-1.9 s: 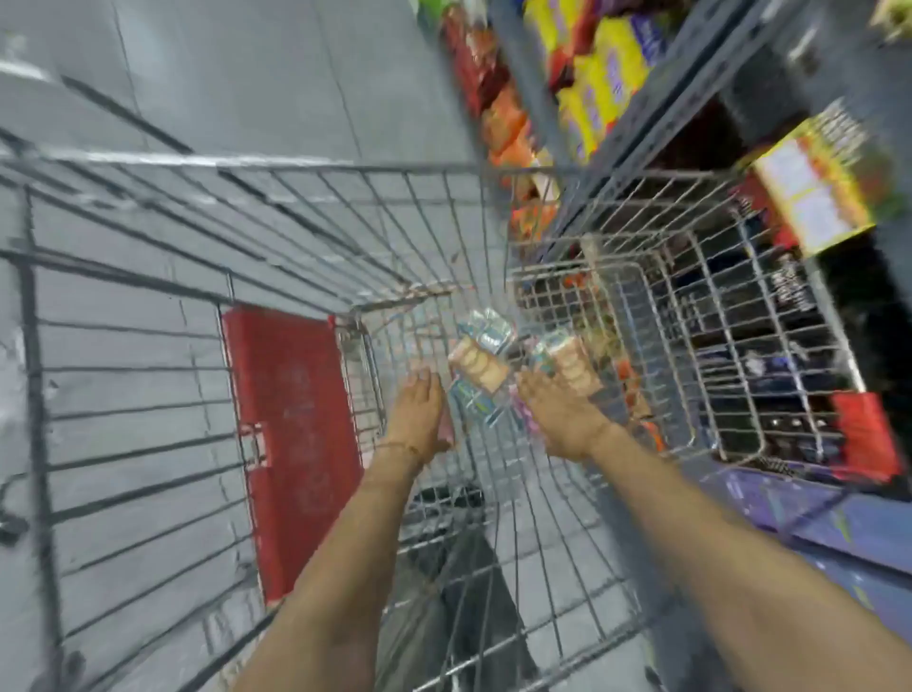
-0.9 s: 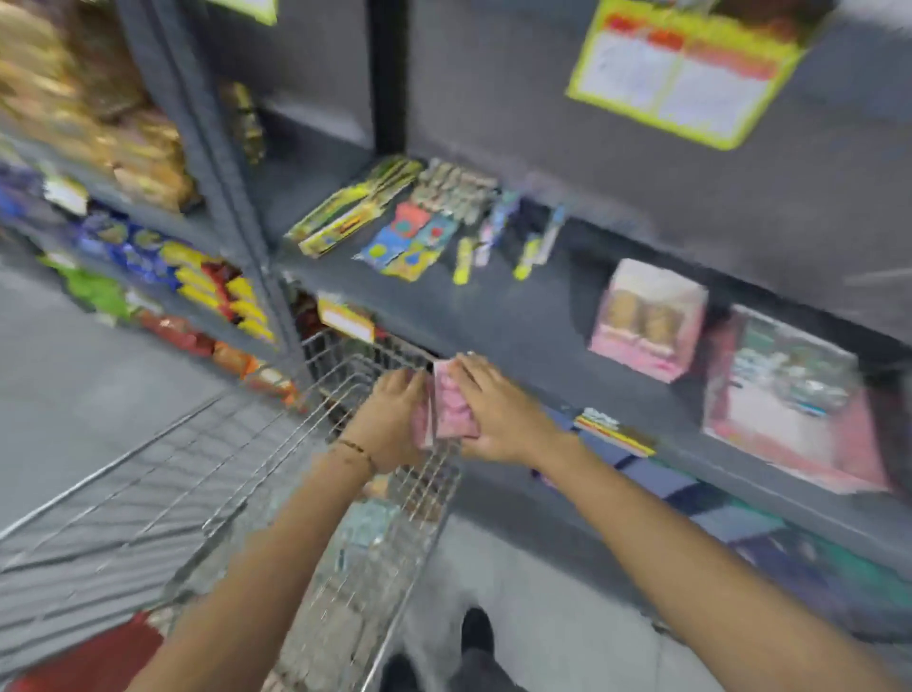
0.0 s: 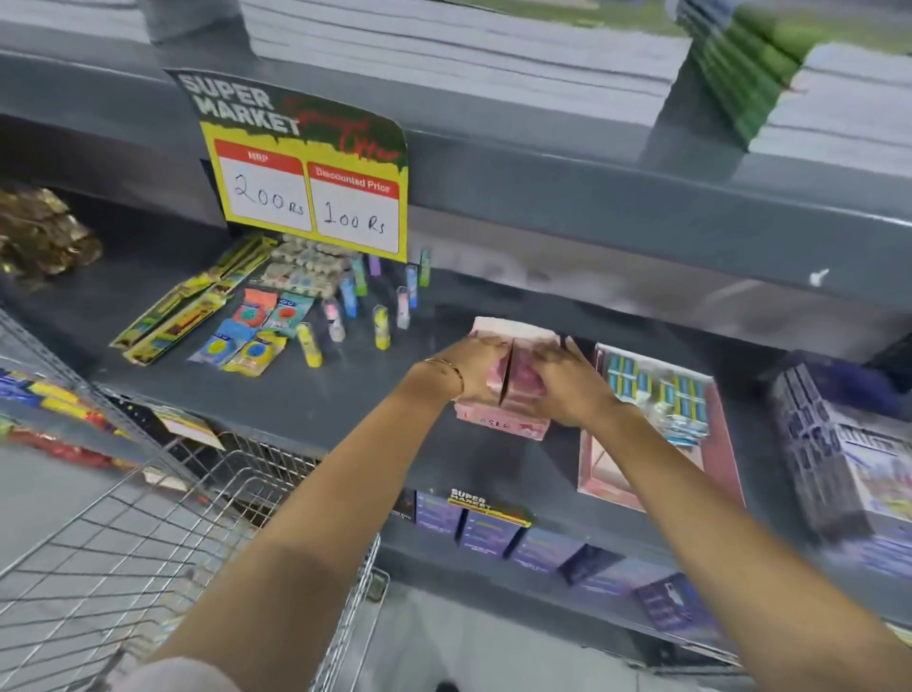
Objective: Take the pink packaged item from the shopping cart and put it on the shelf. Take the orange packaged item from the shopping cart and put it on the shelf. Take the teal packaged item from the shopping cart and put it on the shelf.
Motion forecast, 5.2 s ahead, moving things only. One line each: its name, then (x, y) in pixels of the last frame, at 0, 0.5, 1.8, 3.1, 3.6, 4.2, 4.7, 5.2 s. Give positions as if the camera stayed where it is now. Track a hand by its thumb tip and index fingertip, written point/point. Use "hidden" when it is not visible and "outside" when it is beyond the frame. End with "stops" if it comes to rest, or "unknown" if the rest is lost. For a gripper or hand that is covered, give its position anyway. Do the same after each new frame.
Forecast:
pink packet: (497, 371) (439, 383) hidden hidden hidden hidden hidden hidden
pink packet: (526, 375) (482, 392) hidden hidden hidden hidden hidden hidden
orange packet: hidden hidden (218, 639) (492, 363) (483, 353) stops
orange packet: hidden hidden (281, 567) (528, 369) stops
teal striped packet: (132, 653) (132, 653) (132, 653) (132, 653) (132, 653) (132, 653) (161, 632) (192, 570)
teal striped packet: (223, 598) (223, 598) (223, 598) (223, 598) (223, 598) (223, 598) (236, 587) (266, 540)
left hand: (497, 396)/(507, 342) (309, 467)/(274, 401) (202, 672)/(157, 637) (478, 387)/(510, 325) (314, 477)/(274, 404) (195, 666)/(131, 669) (201, 647)/(149, 633) (210, 599)/(200, 527)
right hand: (515, 403)/(526, 359) (346, 459)/(319, 399) (268, 607)/(217, 558) (512, 405)/(521, 332) (347, 480)/(323, 404) (237, 619)/(240, 563) (226, 615)/(245, 550) (282, 571)/(268, 498)

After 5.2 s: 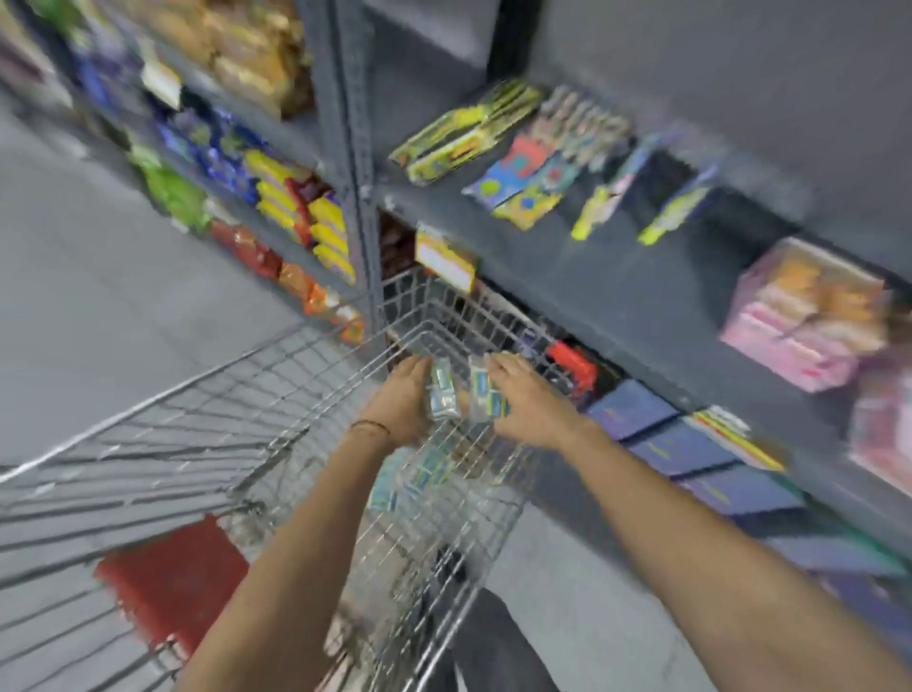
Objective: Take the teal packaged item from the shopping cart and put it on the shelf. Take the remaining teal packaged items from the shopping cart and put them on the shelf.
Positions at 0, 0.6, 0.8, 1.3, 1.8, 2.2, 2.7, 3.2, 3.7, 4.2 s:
teal striped packet: (443, 390) outside outside outside outside hidden hidden hidden hidden hidden
teal striped packet: (486, 390) outside outside outside outside hidden hidden hidden hidden hidden
teal striped packet: hidden hidden hidden hidden hidden hidden (367, 502) (383, 494) (385, 458) (659, 379)
teal striped packet: hidden hidden hidden hidden hidden hidden (397, 491) (415, 480) (430, 439) (735, 392)
left hand: (431, 421)/(426, 360) (844, 447)/(903, 370) (894, 457)/outside (859, 416)/(897, 423) (892, 422)/outside (495, 396)/(483, 334) (364, 512)/(322, 492) (384, 510)/(347, 488) (382, 481)/(359, 435) (673, 423)/(685, 348)
right hand: (495, 420)/(490, 354) outside outside outside outside (558, 389)/(538, 358) (407, 487)/(400, 472) (413, 500)/(430, 454) (437, 462)/(420, 406) (748, 431)/(749, 342)

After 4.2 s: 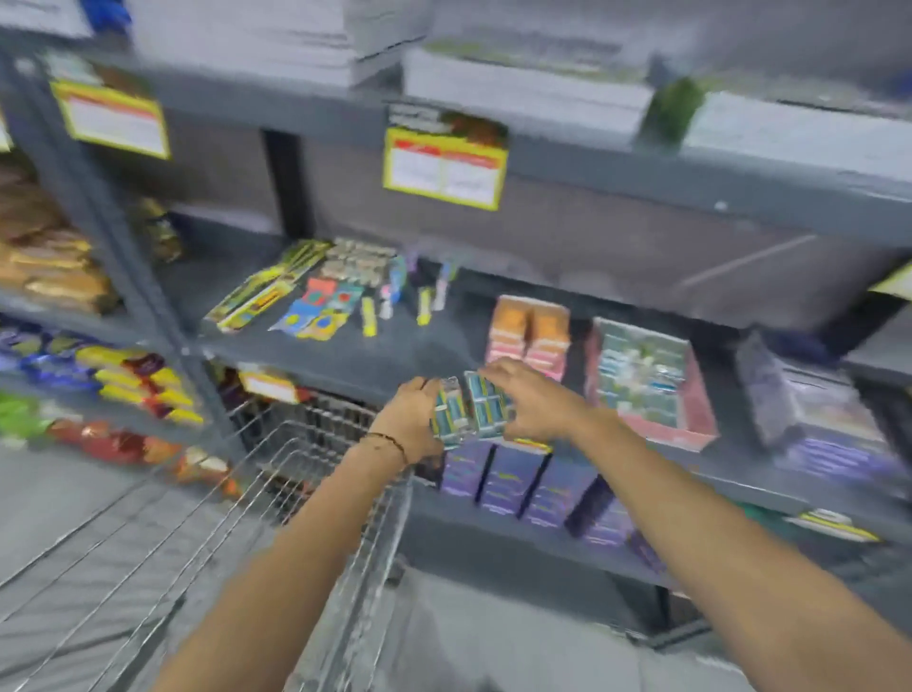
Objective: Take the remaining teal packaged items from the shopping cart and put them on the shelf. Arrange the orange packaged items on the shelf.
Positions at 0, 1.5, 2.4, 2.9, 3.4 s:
teal striped packet: (452, 414) (599, 382) (604, 375) (606, 380) (608, 386)
teal striped packet: (487, 404) (646, 391) (647, 394) (654, 400) (654, 400)
left hand: (451, 441)/(446, 385) (631, 415)/(606, 393) (624, 395)/(614, 391) (479, 331)/(491, 296) (497, 326)/(502, 316)
right hand: (502, 427)/(484, 367) (647, 400)/(656, 385) (661, 404)/(655, 399) (554, 354)/(544, 328) (542, 348)/(535, 337)

